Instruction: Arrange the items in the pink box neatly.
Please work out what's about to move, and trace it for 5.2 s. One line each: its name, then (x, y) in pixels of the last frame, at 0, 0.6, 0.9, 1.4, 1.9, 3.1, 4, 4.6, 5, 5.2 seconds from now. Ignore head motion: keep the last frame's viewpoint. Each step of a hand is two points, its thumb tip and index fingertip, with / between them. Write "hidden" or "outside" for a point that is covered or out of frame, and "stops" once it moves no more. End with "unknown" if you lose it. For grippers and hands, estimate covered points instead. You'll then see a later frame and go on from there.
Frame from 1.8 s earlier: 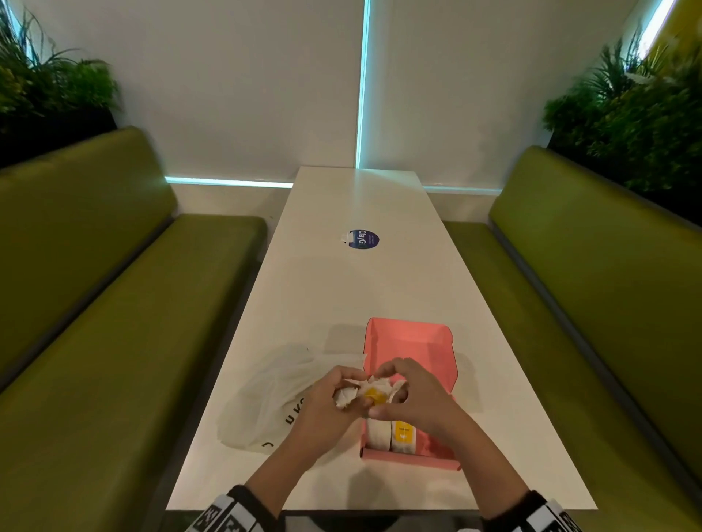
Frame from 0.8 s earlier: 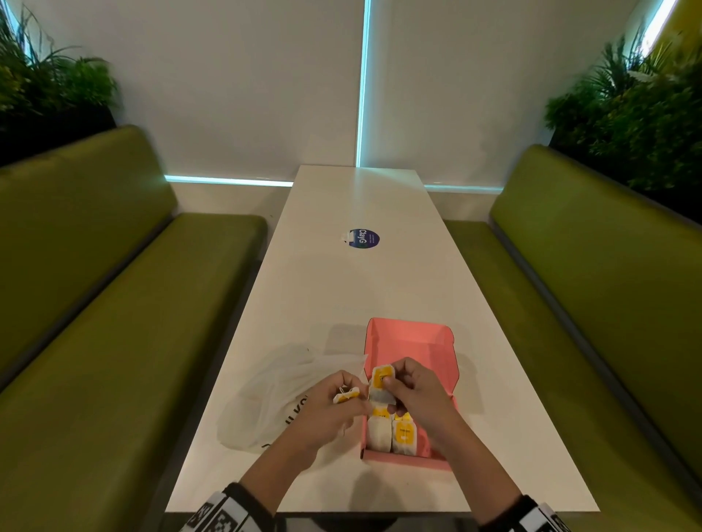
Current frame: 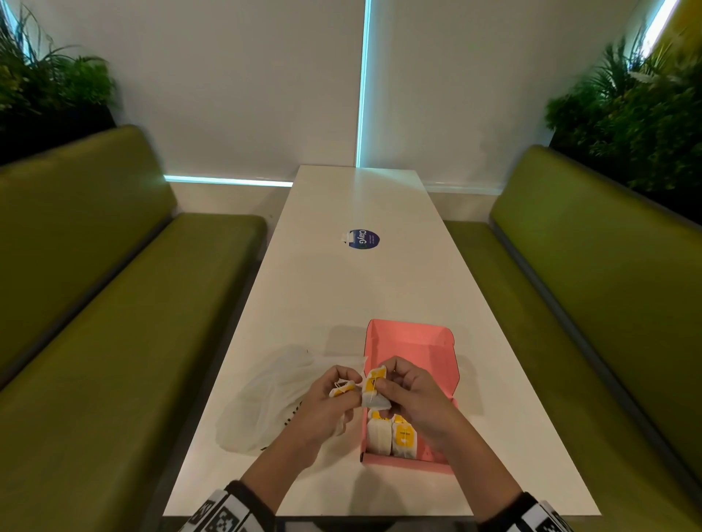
tea bag with yellow tag: (375, 388) (376, 382) (381, 386) (419, 415) (429, 438) (407, 439) (390, 448) (394, 454) stops
tea bag with yellow tag: (343, 388) (348, 402) (347, 402) (378, 417) (396, 434) (384, 421) (354, 442) (377, 412) (381, 409) (386, 409)
tea bag with yellow tag: hidden hidden hidden hidden hidden hidden hidden (366, 431) (356, 422) (354, 422)
left hand: (361, 395)/(361, 386) (377, 411)/(371, 383) (373, 400)/(374, 393) (383, 424)/(392, 407) (391, 438)/(390, 423) (388, 422)/(392, 409) (366, 447)/(364, 413) (389, 435)/(375, 375) (383, 419)/(380, 412) (386, 416)/(387, 420)
right hand: (374, 382)/(372, 383) (380, 378)/(382, 379) (383, 383)/(386, 383) (408, 426)/(423, 426) (412, 440)/(426, 443) (413, 440)/(413, 440) (389, 443)/(389, 428) (382, 411)/(378, 407) (390, 397)/(386, 393) (386, 418)/(387, 403)

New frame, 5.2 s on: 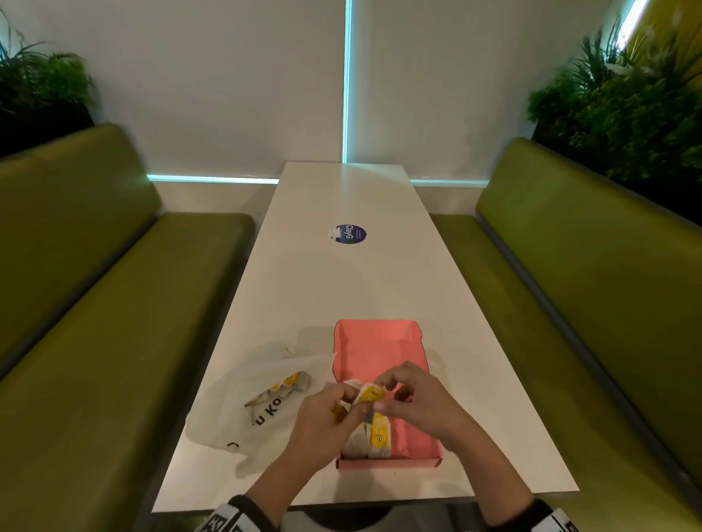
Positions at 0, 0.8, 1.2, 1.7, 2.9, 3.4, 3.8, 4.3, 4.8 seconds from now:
tea bag with yellow tag: (370, 397) (371, 405) (371, 406) (365, 403) (370, 384) (373, 384) (375, 392) (367, 382) (369, 385)
tea bag with yellow tag: (339, 411) (340, 411) hidden hidden (332, 394) (336, 395) (337, 397) (331, 394) (337, 401)
left hand: (371, 404)/(371, 408) (369, 406)/(368, 412) (373, 405)/(371, 412) (367, 407)/(361, 412) (362, 387)/(365, 376) (365, 383)/(366, 382) (369, 390)/(370, 387) (358, 380)/(359, 383) (360, 385)/(363, 384)

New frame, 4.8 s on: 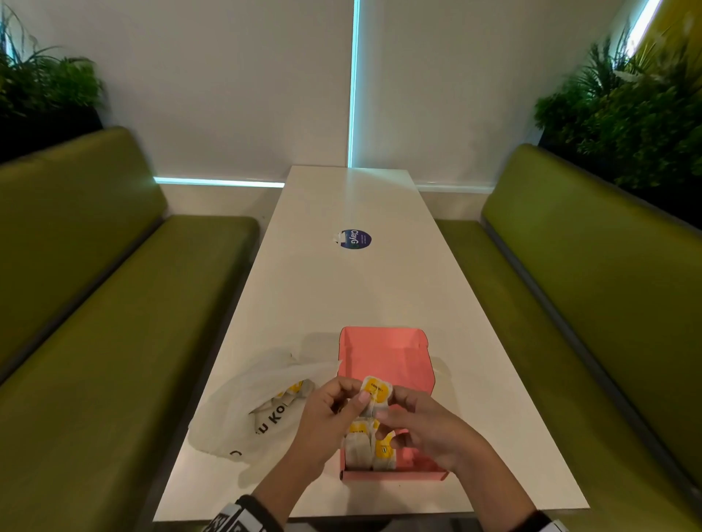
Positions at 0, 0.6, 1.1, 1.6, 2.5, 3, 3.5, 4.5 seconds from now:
tea bag with yellow tag: (375, 395) (376, 402) (390, 402) (406, 413) (399, 407) hidden hidden hidden
tea bag with yellow tag: (342, 411) (350, 420) (344, 426) (333, 442) (339, 425) (343, 414) (354, 408) (376, 433)
left hand: (365, 395)/(369, 394) (385, 418)/(380, 419) (372, 431)/(369, 415) (355, 445)/(355, 418) (358, 424)/(350, 403) (325, 365)/(350, 360) (365, 411)/(352, 378) (345, 390)/(355, 382)
right hand: (370, 411)/(366, 402) (378, 399)/(377, 385) (396, 396)/(392, 395) (413, 410)/(409, 408) (401, 398)/(401, 374) (349, 408)/(354, 406) (355, 402)/(361, 398) (377, 430)/(379, 433)

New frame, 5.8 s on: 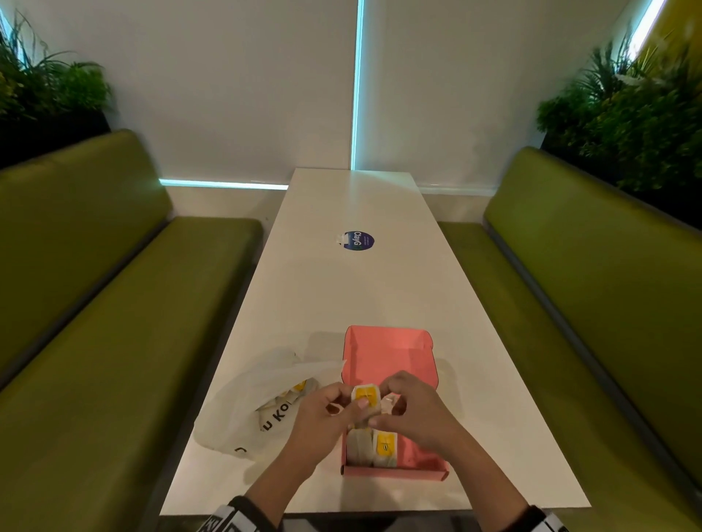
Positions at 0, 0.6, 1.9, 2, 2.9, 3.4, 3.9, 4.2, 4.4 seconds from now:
tea bag with yellow tag: (366, 399) (355, 396) (368, 396) (370, 399) (410, 417) (404, 417) stops
left hand: (366, 402)/(365, 405) (350, 393)/(355, 386) (363, 391)/(362, 395) (366, 393)/(366, 394) (343, 433)/(351, 409) (345, 436)/(354, 420) stops
right hand: (367, 421)/(374, 405) (372, 391)/(372, 412) (366, 415)/(368, 406) (368, 415)/(369, 410) (427, 415)/(414, 410) (406, 408)/(399, 402) (404, 417)/(402, 428) (401, 421)/(393, 419) (407, 428)/(400, 426)

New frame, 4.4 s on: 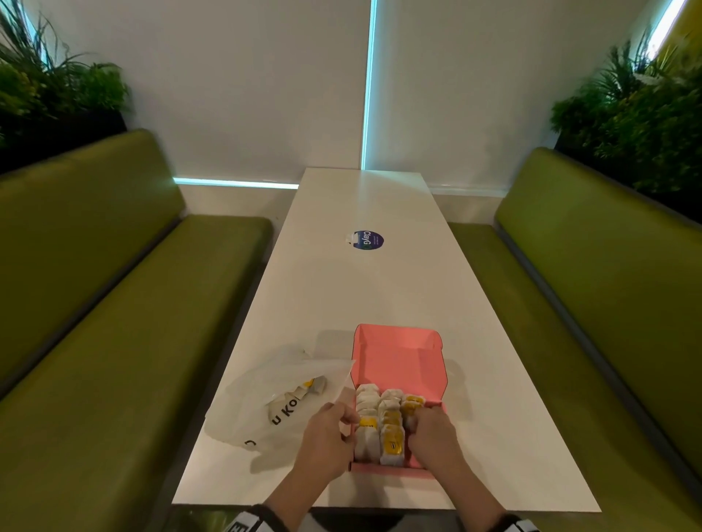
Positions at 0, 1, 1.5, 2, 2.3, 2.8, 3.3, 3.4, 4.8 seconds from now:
tea bag with yellow tag: hidden (291, 384) (289, 394) (292, 394) (326, 364) (351, 361) (363, 368) (364, 374) (380, 404)
small bunch of tea bags: hidden (267, 389) (275, 394) (280, 390) (310, 388) (336, 394) (344, 393) (346, 399) (330, 383)
translucent white plastic bag: (274, 399) (280, 408) (289, 409) (286, 406) (286, 402) (273, 394) stops
left hand: (351, 433)/(360, 421) (263, 404)/(252, 366) (270, 431)/(271, 375) (278, 422)/(270, 367) (292, 414)/(293, 382) (332, 353)/(349, 331) (350, 358)/(366, 374) (346, 357)/(364, 380) (355, 373)/(352, 369)
right hand: (415, 426)/(408, 424) (323, 403)/(316, 381) (300, 402)/(291, 388) (298, 395)/(294, 386) (321, 386)/(324, 376) (335, 385)/(337, 369) (357, 371)/(362, 363) (364, 373)/(368, 373) (384, 405)/(388, 404)

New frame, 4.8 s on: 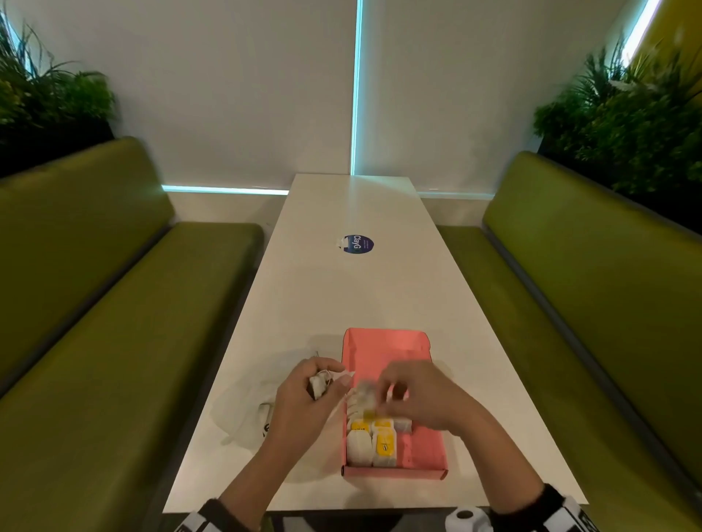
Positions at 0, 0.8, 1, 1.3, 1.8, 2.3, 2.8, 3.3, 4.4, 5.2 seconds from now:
tea bag with yellow tag: (370, 404) (369, 390) (365, 383) (374, 371) (380, 373) (378, 368) (375, 368) (374, 371) (400, 412) hidden
small bunch of tea bags: (320, 384) (337, 392) (332, 387) (317, 380) (332, 392) (340, 401) (326, 391) (340, 396) (352, 448) (350, 412)
left hand: (345, 374)/(342, 370) (367, 384)/(369, 393) (360, 377)/(360, 390) (339, 360)/(344, 361) (357, 386)/(360, 385) (368, 390)/(369, 385) (348, 383)/(350, 378) (369, 389)/(374, 386) (369, 467)/(374, 449) (374, 441)/(355, 369)
right hand: (374, 405)/(378, 404) (375, 377)/(377, 376) (367, 386)/(372, 375) (378, 378)/(378, 381) (381, 379)/(384, 380) (380, 372)/(378, 375) (379, 374)/(383, 379) (373, 382)/(374, 378) (412, 405)/(418, 378) (350, 418)/(355, 406)

